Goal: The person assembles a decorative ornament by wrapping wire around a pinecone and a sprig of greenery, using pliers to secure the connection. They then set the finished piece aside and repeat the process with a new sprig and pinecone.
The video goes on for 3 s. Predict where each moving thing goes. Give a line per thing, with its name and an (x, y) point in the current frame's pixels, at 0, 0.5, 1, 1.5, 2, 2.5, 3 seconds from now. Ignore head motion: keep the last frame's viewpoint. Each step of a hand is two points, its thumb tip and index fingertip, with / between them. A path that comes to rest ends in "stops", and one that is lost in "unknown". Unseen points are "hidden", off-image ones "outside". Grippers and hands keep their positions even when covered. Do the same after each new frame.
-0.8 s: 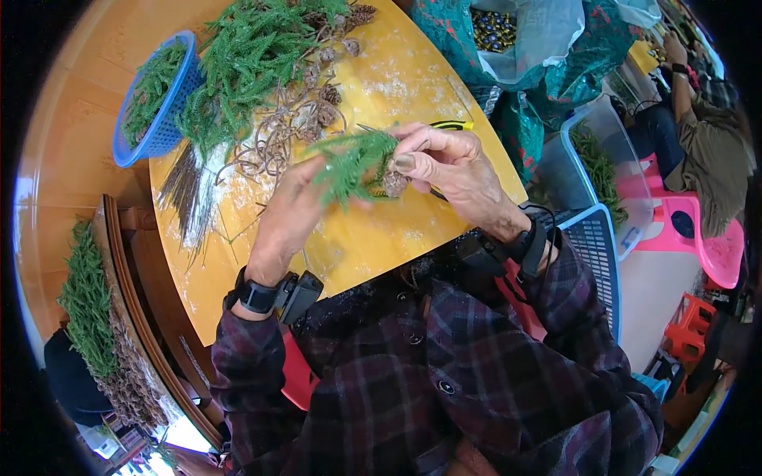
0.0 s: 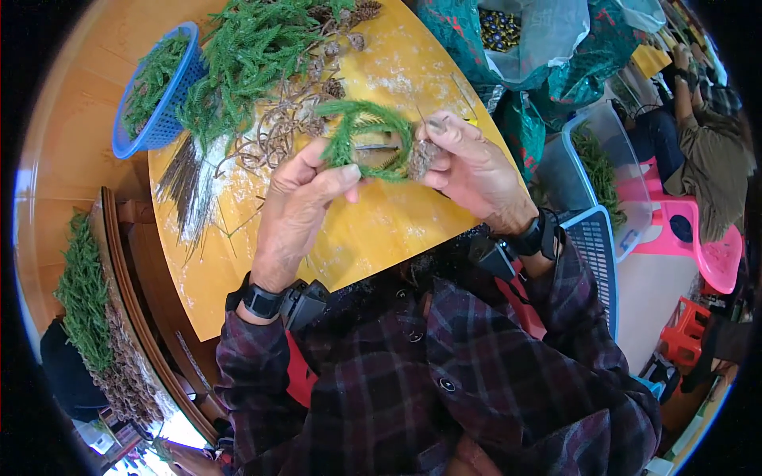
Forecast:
green fir sprig: (363, 133) (355, 165) (376, 226) (377, 161) (371, 150) (376, 161) (368, 159)
small brown pinecone with wire: (421, 158) (440, 140) (409, 208) (409, 166) (409, 177) (402, 175) hidden
left hand: (351, 170)/(360, 141) (332, 180)/(340, 148) (349, 198)/(374, 187) (351, 158)/(368, 141) (357, 164)/(355, 135) (353, 156)/(358, 141) (341, 154)/(346, 137)
right hand: (438, 131)/(423, 141) (472, 116)/(460, 119) (411, 177)/(404, 186) (421, 143)/(411, 147) (415, 166)/(416, 155) (404, 169)/(404, 161) (399, 173)/(402, 163)

